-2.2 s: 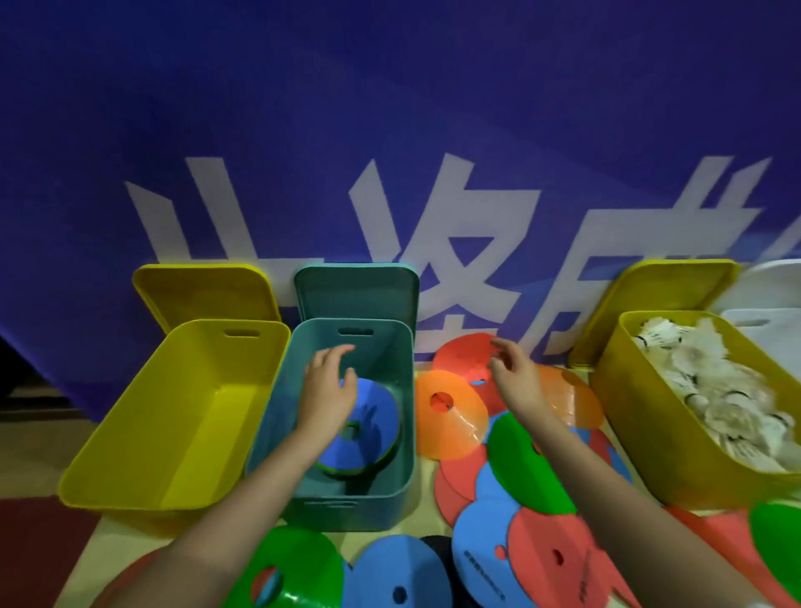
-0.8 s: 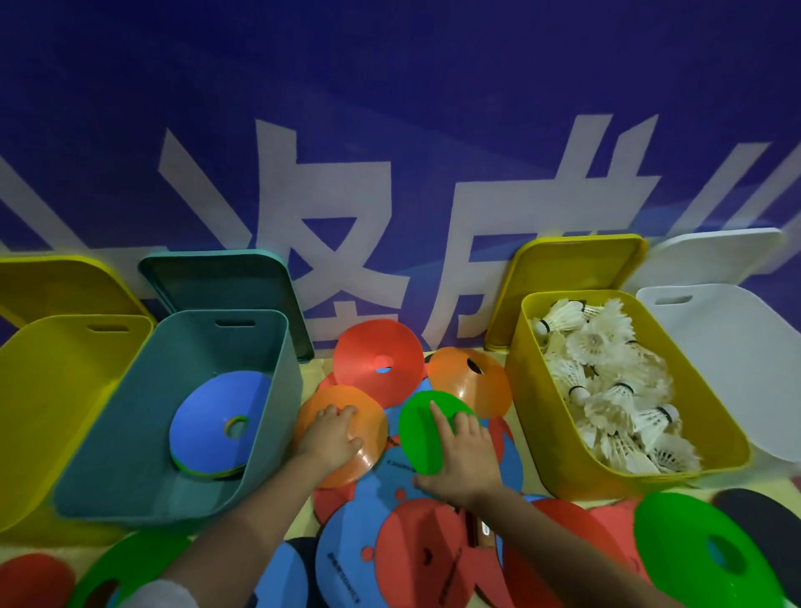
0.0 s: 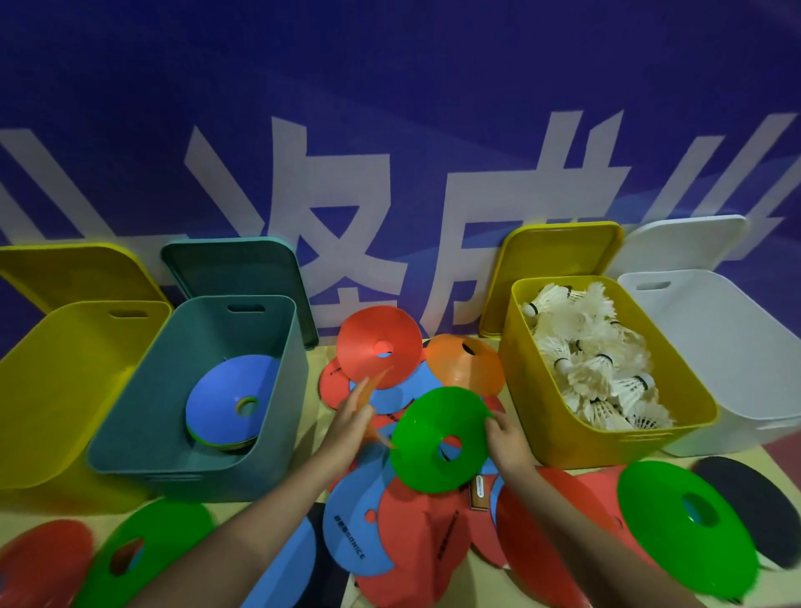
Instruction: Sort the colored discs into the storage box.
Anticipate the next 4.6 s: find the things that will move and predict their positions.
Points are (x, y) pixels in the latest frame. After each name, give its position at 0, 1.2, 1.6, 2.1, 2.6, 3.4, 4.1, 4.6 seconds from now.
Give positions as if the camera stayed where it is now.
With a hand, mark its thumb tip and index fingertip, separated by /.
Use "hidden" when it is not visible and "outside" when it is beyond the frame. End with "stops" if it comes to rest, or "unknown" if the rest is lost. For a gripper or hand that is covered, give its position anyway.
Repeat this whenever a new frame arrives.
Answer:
orange disc cone: (369, 407) (197, 354) (216, 382) (220, 396) (213, 423) hidden hidden hidden
green disc cone: (441, 440) (338, 349) (311, 361) (287, 361) (197, 367) (208, 395) (229, 401) (229, 401)
left hand: (371, 407)/(372, 376) (137, 360)/(138, 324) (178, 373)/(185, 345) (199, 373)/(203, 360) (150, 368)/(151, 336) (147, 369)/(147, 340) (310, 379)/(327, 358) (352, 372)/(353, 365)
right hand: (486, 418)/(476, 423) (394, 361)/(399, 333) (371, 370)/(378, 341) (347, 366)/(355, 339) (240, 361)/(247, 315) (240, 377)/(254, 353) (429, 433)/(428, 418) (461, 387)/(460, 375)

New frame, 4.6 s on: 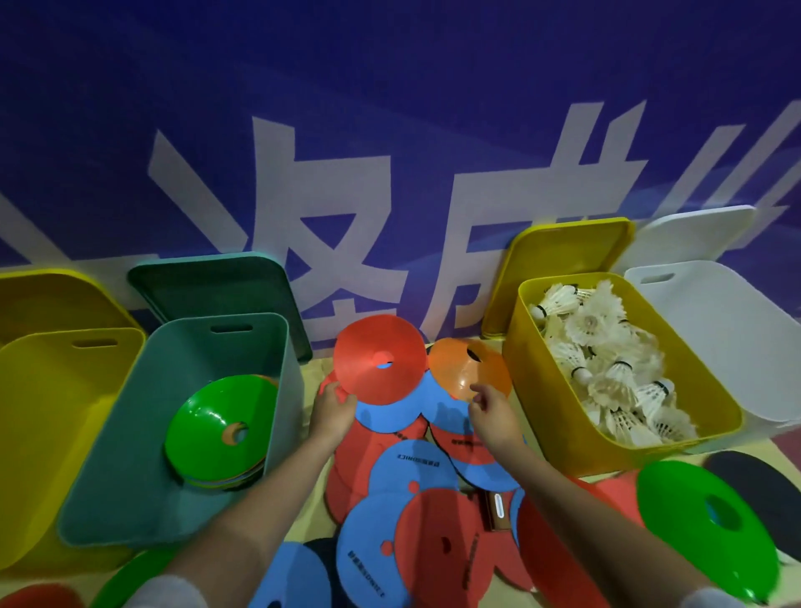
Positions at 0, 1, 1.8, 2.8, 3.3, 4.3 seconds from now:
red disc cone: (379, 359) (383, 368) (321, 380) (204, 416) (165, 440) hidden
orange disc cone: (469, 367) (458, 365) (430, 380) (330, 379) (261, 404) (236, 425)
left hand: (356, 393)/(355, 384) (339, 371)/(337, 353) (253, 380)/(254, 356) (159, 406)/(168, 372) (145, 394)/(153, 364) (99, 432)/(115, 402)
right hand: (473, 402)/(471, 387) (451, 387)/(464, 349) (465, 356)/(458, 350) (353, 382)/(366, 349) (261, 388)/(262, 343) (204, 427)/(209, 393)

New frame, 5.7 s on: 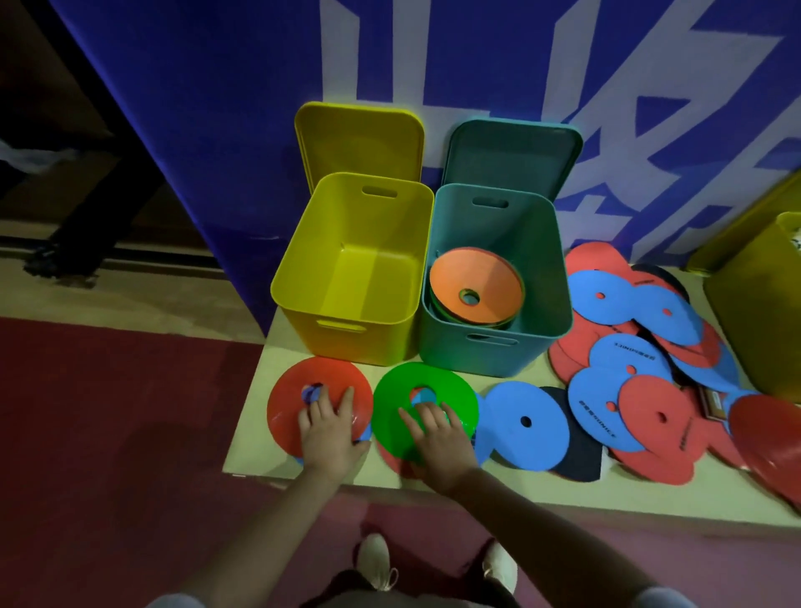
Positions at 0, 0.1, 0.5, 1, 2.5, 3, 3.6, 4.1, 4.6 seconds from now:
red disc cone: (319, 404) (316, 406) (321, 389) (274, 360) (478, 271) (469, 275) (453, 268) stops
green disc cone: (424, 407) (425, 408) (408, 383) (398, 354) (606, 319) (602, 308) (526, 247) (468, 284) (496, 282)
left hand: (369, 443)/(347, 390) (362, 436)/(343, 383) (329, 420)/(317, 370) (222, 343)/(217, 306) (460, 275)/(433, 241) (461, 287)/(447, 263) (433, 254)/(426, 224) (431, 251)/(422, 230) (475, 250)/(475, 236)
right hand: (409, 495)/(404, 435) (402, 494)/(407, 431) (403, 415)/(413, 363) (418, 327)/(416, 295) (679, 341)/(681, 320) (674, 329)/(676, 304) (585, 250)/(592, 223) (496, 291)/(514, 267) (547, 262)/(539, 251)

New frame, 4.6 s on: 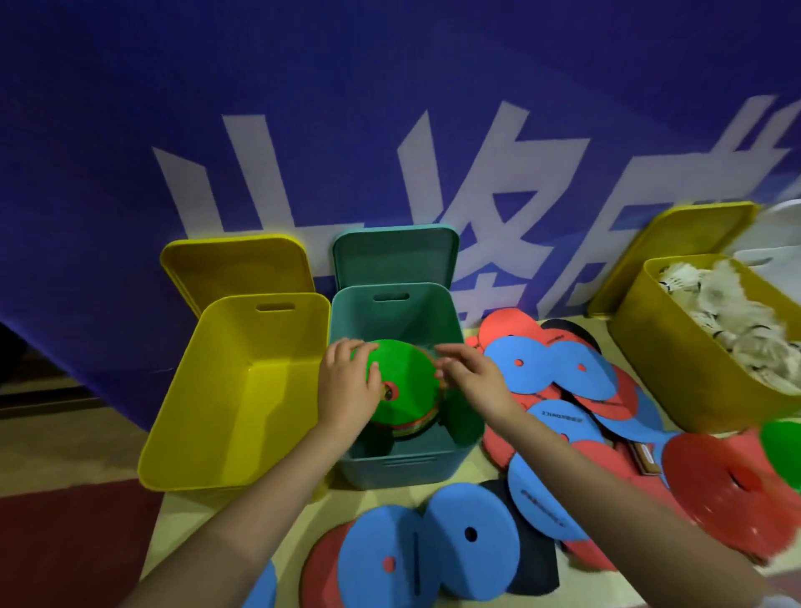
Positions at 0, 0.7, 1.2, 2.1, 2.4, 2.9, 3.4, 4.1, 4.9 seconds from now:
red disc cone: (728, 489) (728, 489) (721, 483) (673, 438) (608, 416) (505, 353) (381, 362) (391, 396) (409, 421)
green disc cone: (785, 451) (785, 451) outside (750, 451) (694, 403) (579, 355) (502, 345) (433, 337) (385, 376)
left hand: (372, 364)/(371, 347) (673, 451)/(666, 434) (757, 559)/(759, 510) (653, 421)/(650, 410) (575, 399)/(568, 368) (461, 351)/(454, 314) (351, 369)/(328, 332) (368, 374)/(361, 364) (329, 357)/(321, 330)
right hand: (447, 363)/(436, 353) (742, 436)/(728, 426) (799, 490)/outside outside/(791, 415) (771, 381)/(768, 348) (652, 348)/(650, 320) (562, 351)/(561, 321) (482, 326)/(481, 293) (418, 361)/(417, 338)

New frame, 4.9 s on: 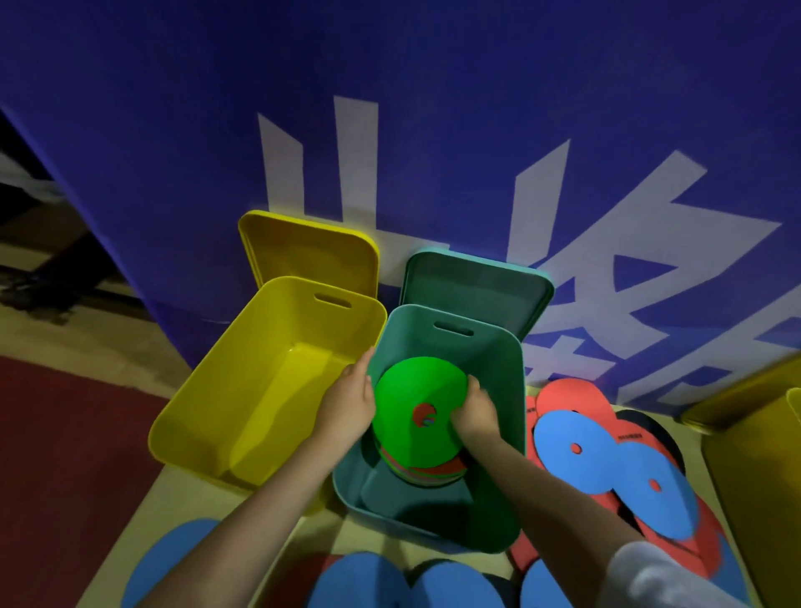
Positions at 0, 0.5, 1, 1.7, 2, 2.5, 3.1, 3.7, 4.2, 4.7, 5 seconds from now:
flat blue disc: (543, 587) (543, 587) (543, 587) outside outside (612, 494) (270, 353) (304, 386) (242, 396) stops
flat red disc: outside outside outside outside outside (630, 520) (385, 405) (363, 374) (307, 361) (293, 385) (296, 395)
left hand: (369, 376)/(370, 344) (377, 386)/(387, 362) (581, 479)/(607, 470) (551, 584)/(544, 541) (575, 581)/(571, 544) (561, 438)/(571, 405) (254, 321)/(257, 296) (292, 369)/(293, 352) (254, 319)/(258, 292) (235, 323)/(246, 304) (237, 324)/(247, 304)
right hand: (463, 410)/(470, 382) (483, 404)/(490, 370) (687, 530)/(676, 508) outside/(642, 571) outside/(654, 590) (685, 488)/(679, 463) (436, 392)/(437, 371) (404, 356)/(406, 340) (334, 331)/(337, 313) (322, 369)/(328, 355) (313, 395)/(332, 371)

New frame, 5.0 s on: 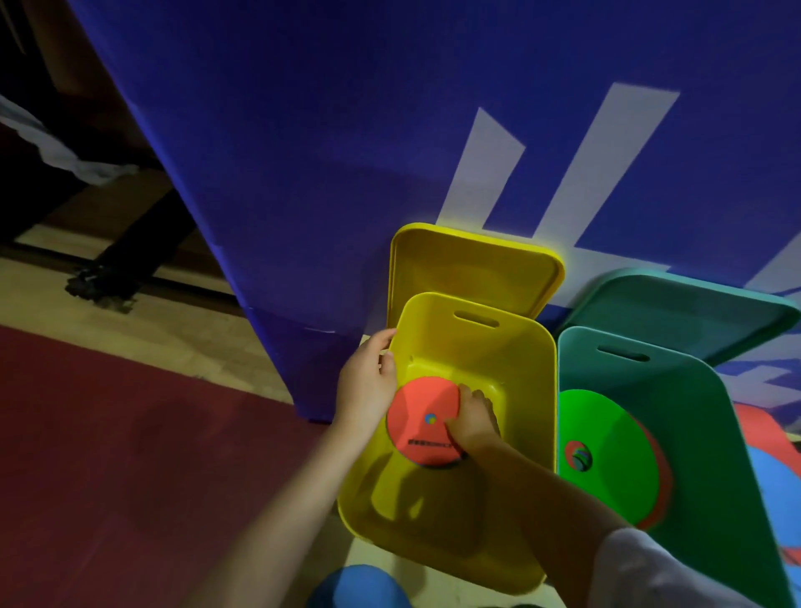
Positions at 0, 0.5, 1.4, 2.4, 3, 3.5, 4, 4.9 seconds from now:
flat red disc: (428, 420) (460, 437) stops
flat blue disc: (776, 491) (776, 491) (776, 491) (745, 488) (797, 488) outside (505, 377) (434, 423)
flat blue disc: outside outside outside outside outside outside (661, 462) (587, 448)
left hand: (386, 352)/(394, 329) (443, 365)/(449, 342) outside (729, 487)/(696, 446) (775, 466)/(759, 427) outside (462, 359)/(455, 321) (421, 387)/(408, 377)
right hand: (445, 419)/(459, 390) (499, 373)/(498, 345) outside outside outside outside (725, 446)/(725, 413) (635, 437)/(635, 414)

